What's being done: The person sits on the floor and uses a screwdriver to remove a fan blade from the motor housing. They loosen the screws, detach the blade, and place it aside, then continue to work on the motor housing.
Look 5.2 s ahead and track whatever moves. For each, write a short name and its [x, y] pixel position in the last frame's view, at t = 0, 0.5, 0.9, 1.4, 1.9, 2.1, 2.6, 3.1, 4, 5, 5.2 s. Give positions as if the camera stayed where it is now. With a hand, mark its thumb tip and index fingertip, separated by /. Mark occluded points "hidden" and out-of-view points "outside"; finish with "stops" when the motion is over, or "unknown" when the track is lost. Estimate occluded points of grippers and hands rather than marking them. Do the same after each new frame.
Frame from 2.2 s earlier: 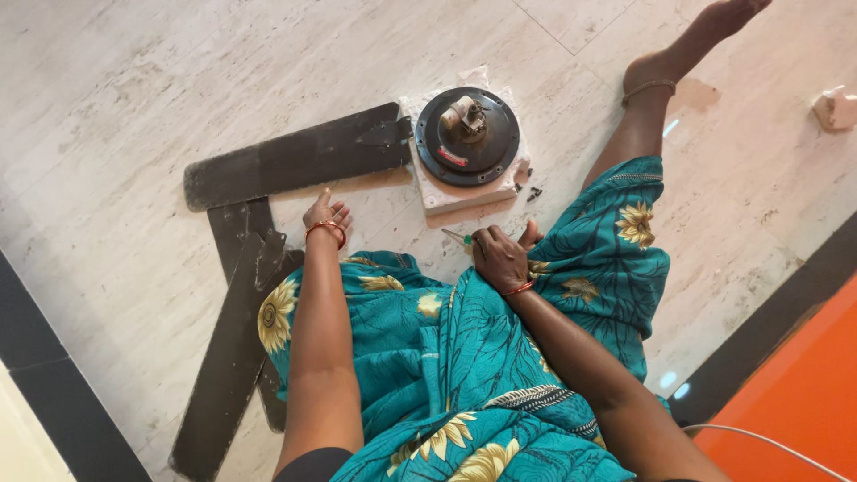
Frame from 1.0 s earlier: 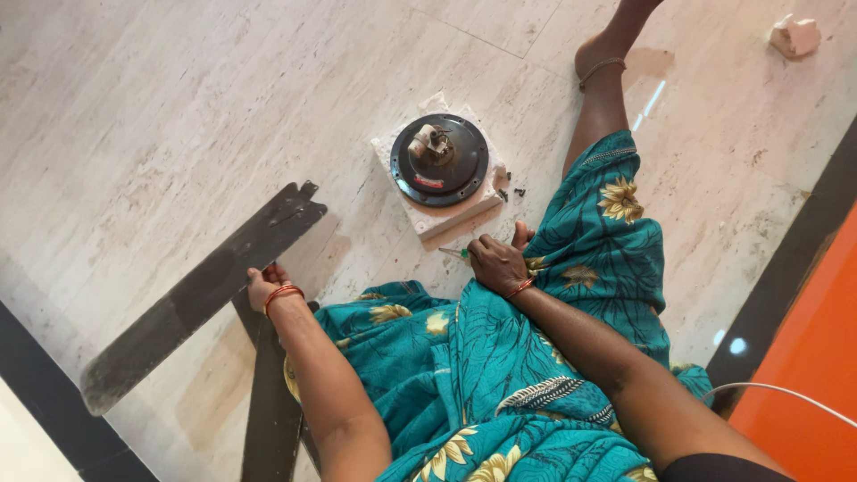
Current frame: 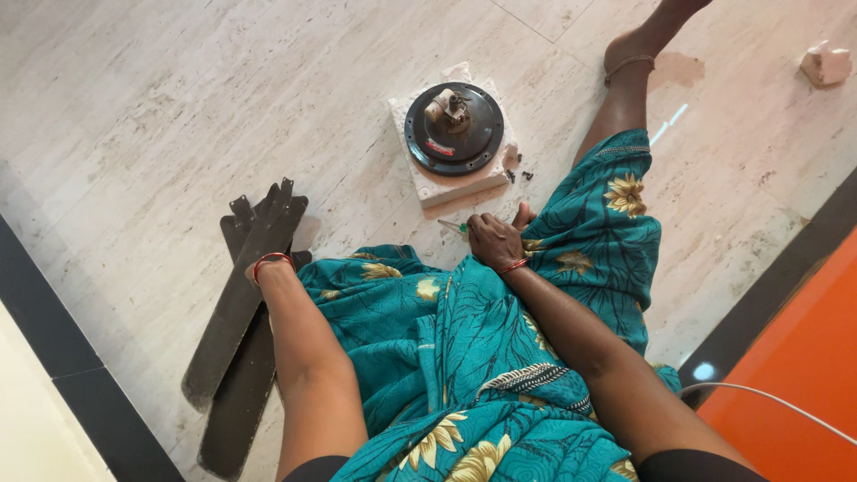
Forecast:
green-handled screwdriver: [462, 228] [467, 231] [467, 228] [486, 191] [502, 163] [508, 153] [497, 156] [481, 175] hidden [474, 161] [479, 145]
left hand: [302, 247]/[295, 203] [305, 251]/[294, 202] [256, 237]/[271, 231] [412, 232]/[411, 221] [417, 232]/[413, 227] stops
right hand: [469, 229]/[472, 226] [477, 237]/[474, 230] [471, 233]/[475, 227] [486, 201]/[489, 185] [508, 165]/[510, 158] [509, 159]/[512, 149] [491, 165]/[497, 145] [479, 184]/[482, 162] [431, 177]/[426, 157] [472, 167]/[472, 147] [478, 150]/[479, 131]

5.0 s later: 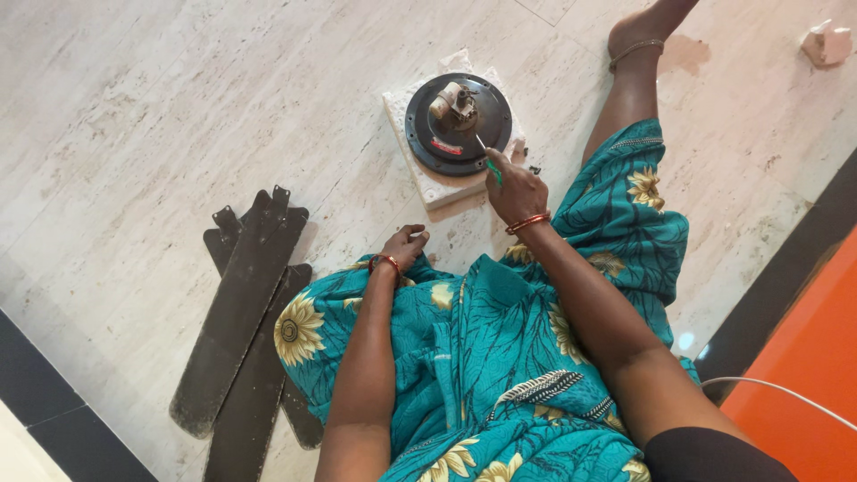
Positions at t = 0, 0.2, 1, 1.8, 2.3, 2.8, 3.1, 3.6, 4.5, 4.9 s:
green-handled screwdriver: [491, 163] [494, 144] [515, 162] [452, 177] [516, 164] [480, 212] [483, 205] [475, 195] [495, 219] [434, 249]
round black fan motor housing: [458, 123] [458, 123] [458, 123] [458, 123] [458, 123] [458, 123] [453, 111] [424, 127] [423, 134] [427, 127]
white foam block: [455, 137] [455, 137] [455, 137] [455, 137] [455, 137] [455, 137] [452, 125] [425, 142] [423, 147] [424, 140]
left hand: [428, 234]/[422, 228] [428, 235]/[421, 230] [427, 235]/[420, 230] [430, 237]/[423, 231] [403, 205]/[399, 194] [380, 96]/[370, 90] [401, 88]/[389, 83] [361, 144]/[344, 146] [417, 197]/[355, 166] [422, 236]/[410, 220]
right hand: [490, 171]/[488, 148] [493, 149]/[493, 128] [515, 171]/[512, 151] [458, 188]/[453, 163] [509, 168]/[517, 157] [481, 191]/[488, 184] [483, 188]/[487, 183] [478, 178]/[481, 175] [492, 185]/[497, 181] [423, 253]/[424, 234]

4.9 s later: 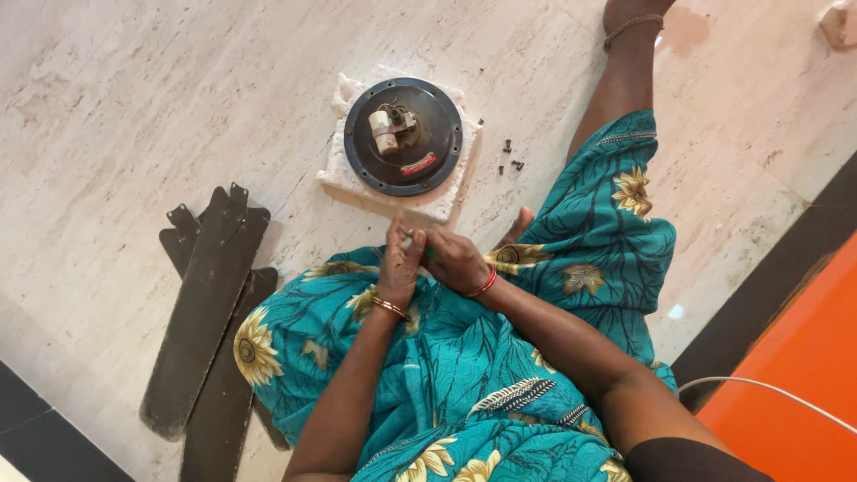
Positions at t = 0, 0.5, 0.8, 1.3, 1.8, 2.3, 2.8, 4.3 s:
green-handled screwdriver: [427, 250] [401, 237] [402, 238] [403, 236] [398, 240] [399, 242] [405, 240] [429, 243]
small black screw: [481, 122] [481, 122] [481, 122] [488, 123] [494, 125] [500, 125] [510, 156] [508, 139]
left hand: [413, 237]/[403, 215] [372, 203]/[396, 197] [372, 202]/[394, 197] [372, 199]/[396, 195] [371, 204]/[394, 201] [372, 206]/[395, 203] [375, 203]/[398, 200] [404, 202]/[436, 206]
right hand: [415, 255]/[415, 236] [516, 143]/[510, 120] [517, 133]/[488, 109] [504, 132]/[495, 115] [512, 119]/[508, 121] [509, 122]/[507, 123] [514, 168]/[516, 153] [432, 258]/[429, 231]

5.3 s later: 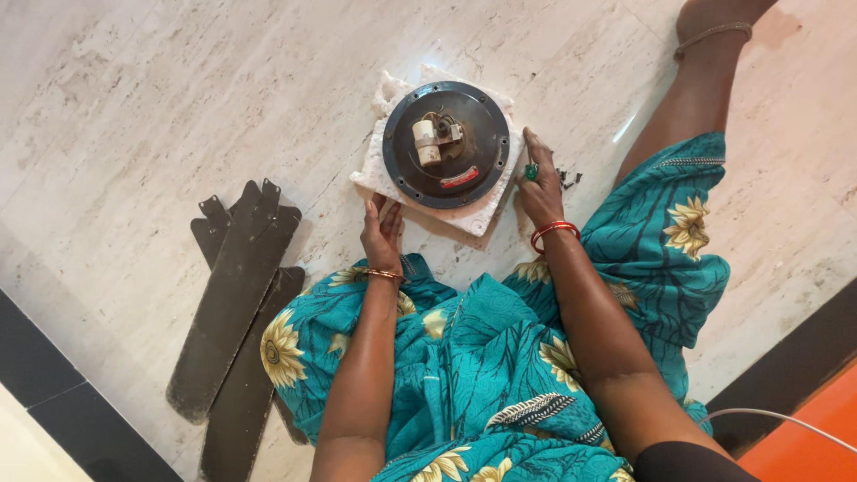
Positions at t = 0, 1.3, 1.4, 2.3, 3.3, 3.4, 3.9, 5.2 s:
dark fan blade: [234, 301] [234, 301] [234, 301] [248, 303] [231, 287] [230, 287] [215, 302] [258, 228]
green-handled screwdriver: [530, 170] [490, 240] stops
round black fan motor housing: [446, 145] [463, 137] [463, 137] [463, 137] [463, 137] [463, 137] [463, 137] [464, 116]
white foam block: [441, 155] [458, 152] [458, 152] [458, 152] [458, 152] [458, 152] [458, 152] [457, 129]
left hand: [366, 204]/[381, 192] [283, 250]/[248, 235] [281, 297]/[231, 283] [229, 346]/[235, 389] [219, 306]/[229, 310] [221, 295]/[236, 302] [201, 288]/[218, 278] [258, 237]/[271, 217]
right hand: [522, 178]/[526, 129] [498, 243]/[497, 236] [500, 246]/[497, 240] [505, 244]/[506, 238] [502, 247]/[502, 239] [501, 246]/[501, 238] [501, 243]/[502, 236] [457, 205]/[464, 176]

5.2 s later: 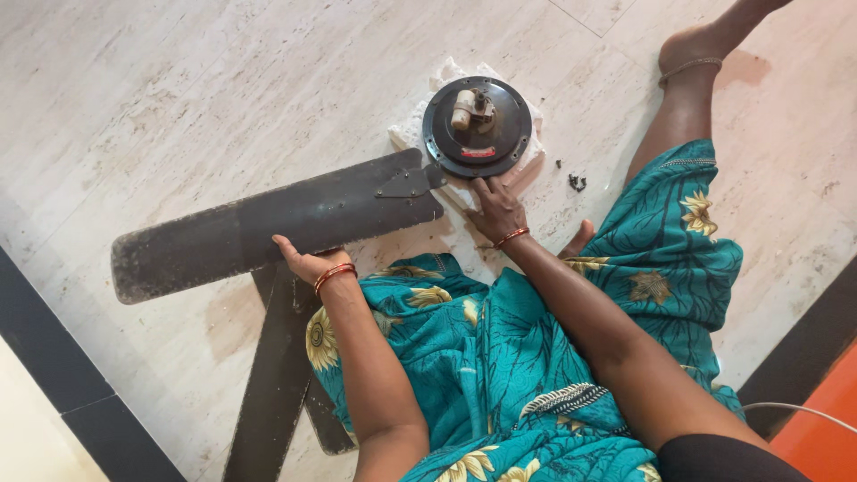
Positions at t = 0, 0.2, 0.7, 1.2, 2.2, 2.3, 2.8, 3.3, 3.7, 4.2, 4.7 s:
left hand: [275, 237]/[286, 220] [273, 237]/[285, 221] [280, 234]/[294, 217] [278, 235]/[292, 219] [301, 219]/[302, 213] [300, 219]/[303, 213] [300, 222]/[299, 216] [305, 220]/[305, 215] stops
right hand: [467, 214]/[474, 186] [469, 214]/[474, 184] [500, 269]/[502, 250] [495, 268]/[497, 253] stops

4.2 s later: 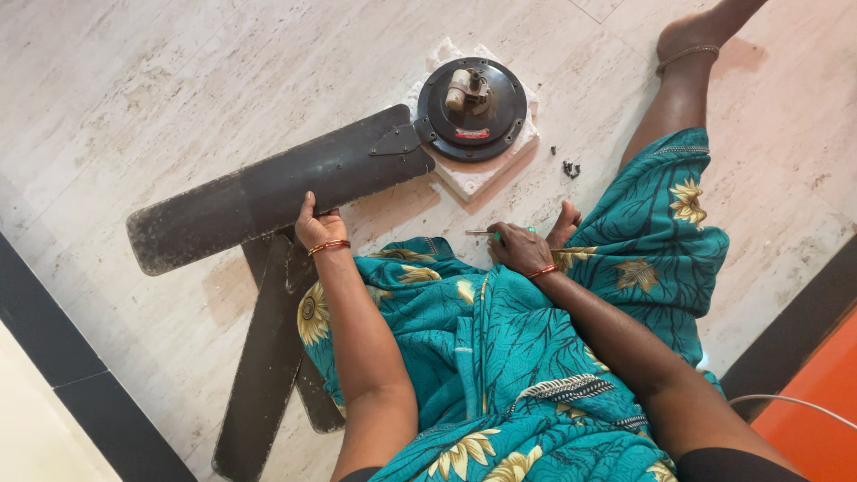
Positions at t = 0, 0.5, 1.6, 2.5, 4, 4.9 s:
small black screw: [553, 150] [553, 150] [559, 156] [574, 114] hidden hidden
right hand: [490, 242]/[492, 231] [491, 243]/[493, 231] [556, 161]/[561, 144] [561, 112]/[564, 107] [426, 119]/[419, 121] [425, 119]/[419, 123]

